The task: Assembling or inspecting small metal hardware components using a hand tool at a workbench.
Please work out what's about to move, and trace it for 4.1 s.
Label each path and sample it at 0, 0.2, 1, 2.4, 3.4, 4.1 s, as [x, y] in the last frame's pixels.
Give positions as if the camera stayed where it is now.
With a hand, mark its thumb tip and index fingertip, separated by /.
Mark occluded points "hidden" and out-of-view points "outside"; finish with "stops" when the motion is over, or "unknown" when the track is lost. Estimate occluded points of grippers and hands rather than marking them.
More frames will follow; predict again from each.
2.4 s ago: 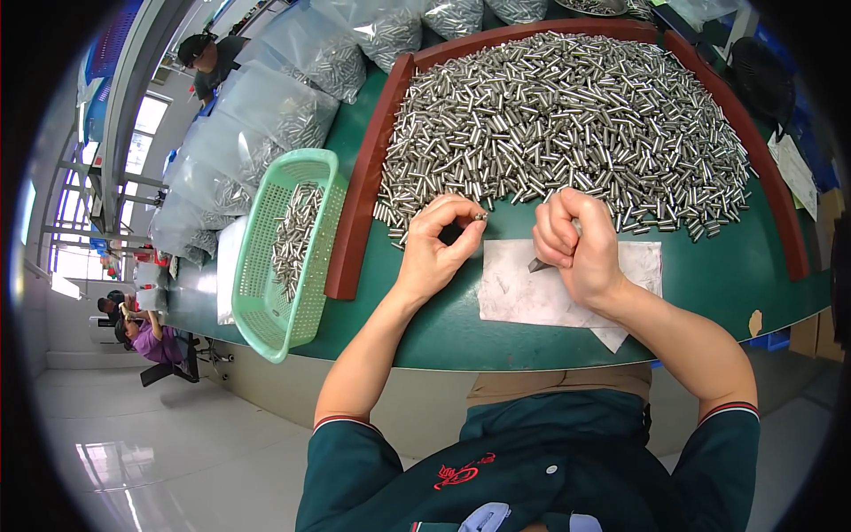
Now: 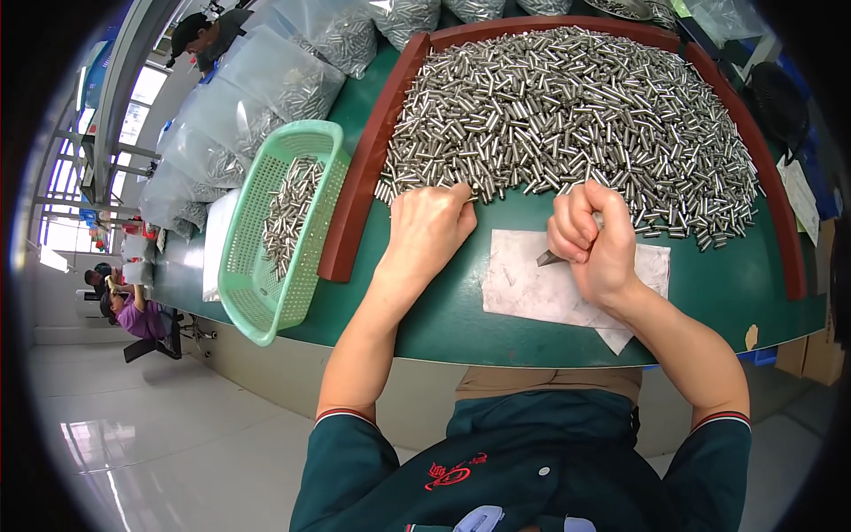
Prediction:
small steel pins: [469, 198] [476, 197] [471, 195] [520, 264] [521, 266] [505, 234]
left hand: [463, 205]/[457, 206] [467, 206]/[463, 203] [469, 205]/[469, 193] [512, 270]/[508, 263] [515, 274]/[510, 267] [501, 237]/[508, 234]

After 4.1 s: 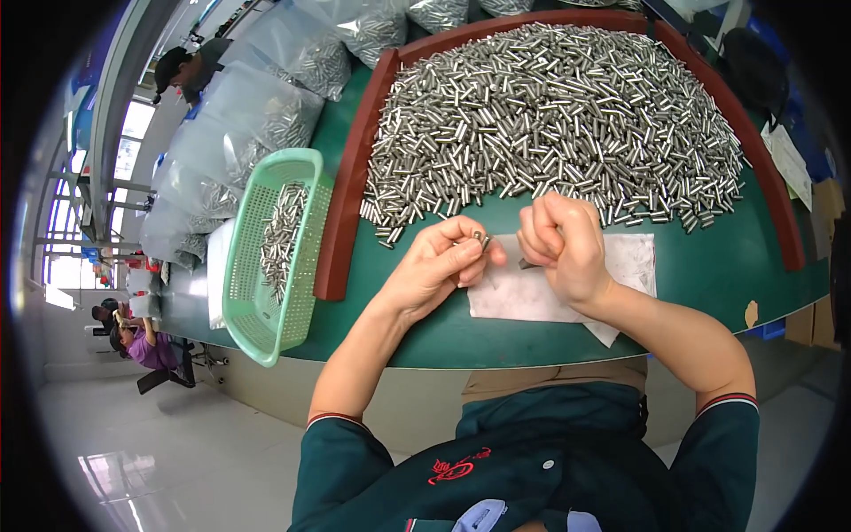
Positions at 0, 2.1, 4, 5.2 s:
left hand: [476, 241]/[484, 238] [446, 222]/[444, 221] [449, 208]/[435, 210] [459, 215]/[463, 208]
right hand: [544, 200]/[560, 245] [550, 183]/[564, 235] stops

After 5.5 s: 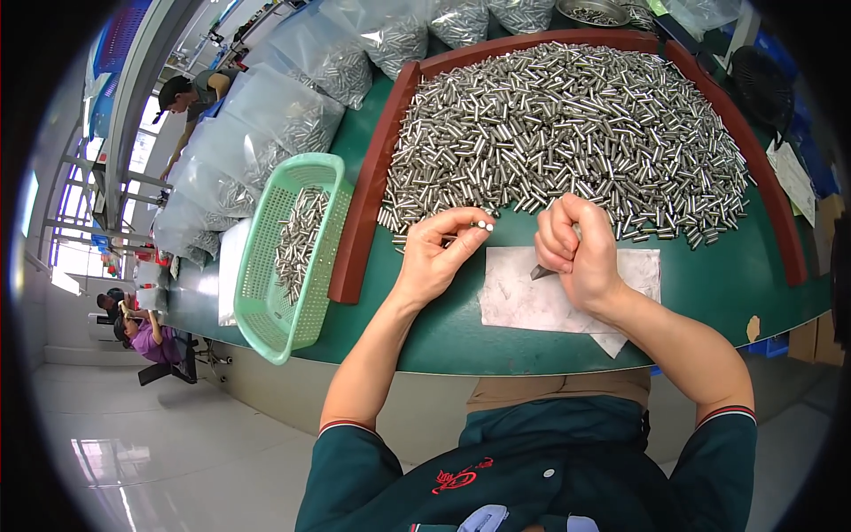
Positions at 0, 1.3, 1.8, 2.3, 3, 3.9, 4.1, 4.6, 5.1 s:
small steel pins: [484, 226] hidden [519, 283] [517, 280] [494, 246] hidden hidden hidden hidden
small steel pins: hidden hidden hidden hidden hidden hidden hidden [477, 216] [493, 233]

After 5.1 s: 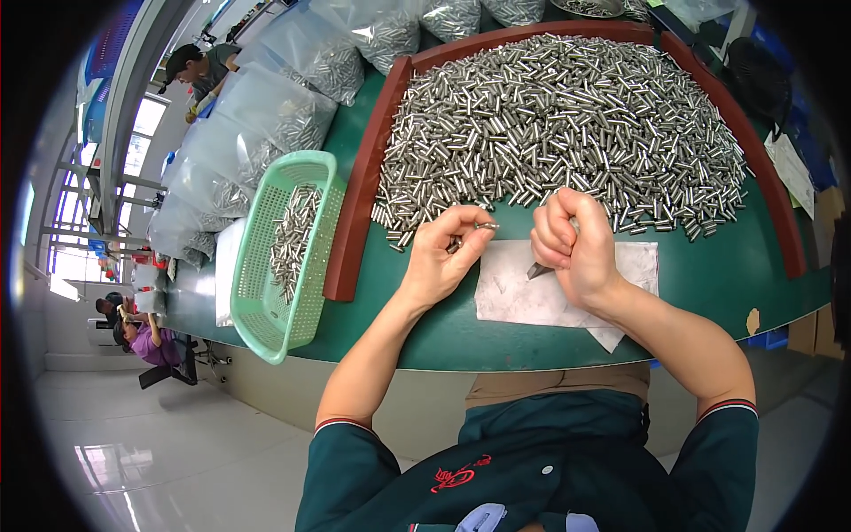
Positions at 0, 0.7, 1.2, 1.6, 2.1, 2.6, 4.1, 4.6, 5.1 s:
small steel pins: [487, 226] [472, 218] [470, 220] [469, 225] hidden hidden hidden hidden hidden
small steel pins: hidden hidden hidden hidden hidden [487, 205] [483, 219] [481, 211] [475, 219]
left hand: [484, 233]/[484, 221] [464, 215]/[475, 224] [460, 214]/[485, 216] [452, 208]/[487, 220] [260, 202]/[260, 196] [475, 213]/[474, 201] [480, 226]/[476, 217] [478, 218]/[483, 215] [468, 217]/[479, 217]

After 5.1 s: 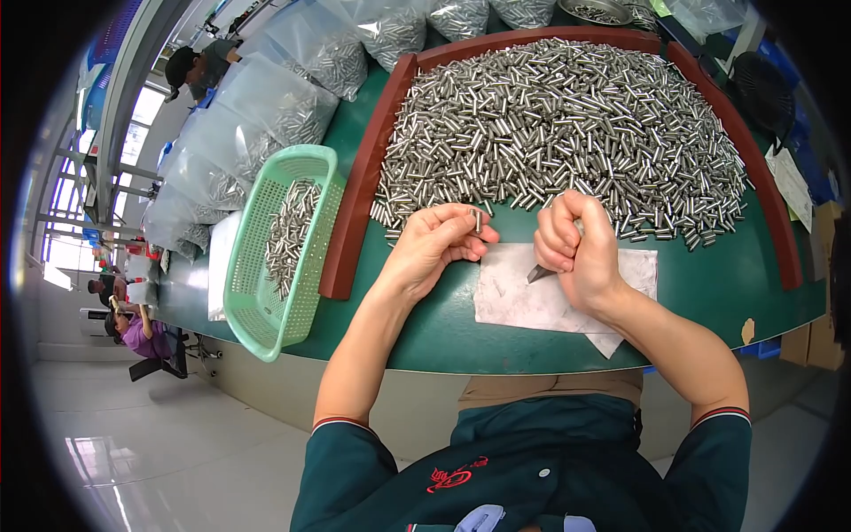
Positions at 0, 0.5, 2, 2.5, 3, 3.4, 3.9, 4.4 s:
small steel pins: [477, 221] [480, 218] [512, 275] [512, 275] [510, 275] [513, 275] [513, 274] [521, 267]
left hand: [471, 219]/[481, 219] [478, 226]/[487, 220] [511, 283]/[510, 273] [512, 283]/[508, 273] [512, 283]/[508, 272] [512, 282]/[508, 271] [513, 281]/[510, 272] [518, 279]/[513, 265]
right hand: [562, 199]/[576, 239] [564, 198]/[575, 239] [578, 199]/[586, 246] [573, 207]/[579, 255] [571, 208]/[578, 256] [561, 219]/[565, 270] [566, 205]/[575, 254] unknown

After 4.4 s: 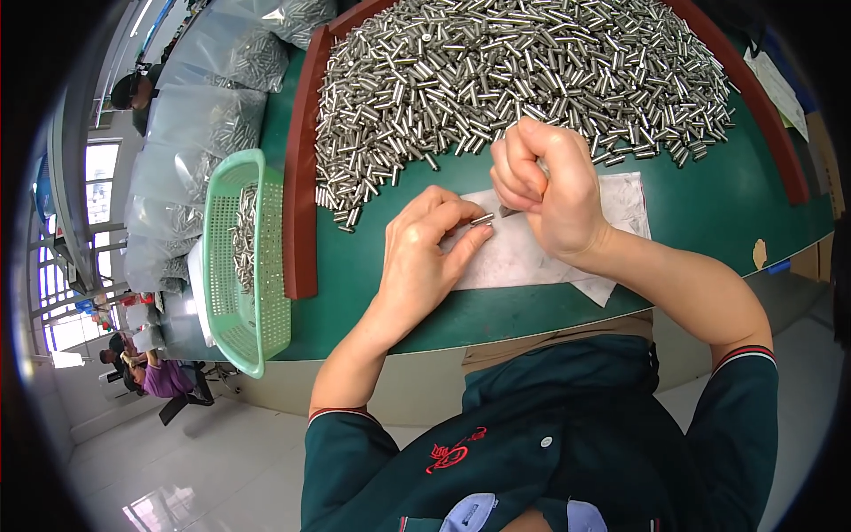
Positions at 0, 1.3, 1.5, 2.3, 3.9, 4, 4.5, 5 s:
small steel pins: [481, 219] [485, 224] [485, 214] [427, 182] hidden hidden hidden hidden
small steel pins: hidden hidden hidden hidden [432, 166] [429, 166] [409, 167] hidden
left hand: [481, 234]/[471, 220] [475, 236]/[474, 228] [472, 226]/[469, 221] [410, 179]/[441, 177] [419, 170]/[435, 163] [417, 169]/[435, 164] [398, 165]/[421, 164] [397, 182]/[390, 185]

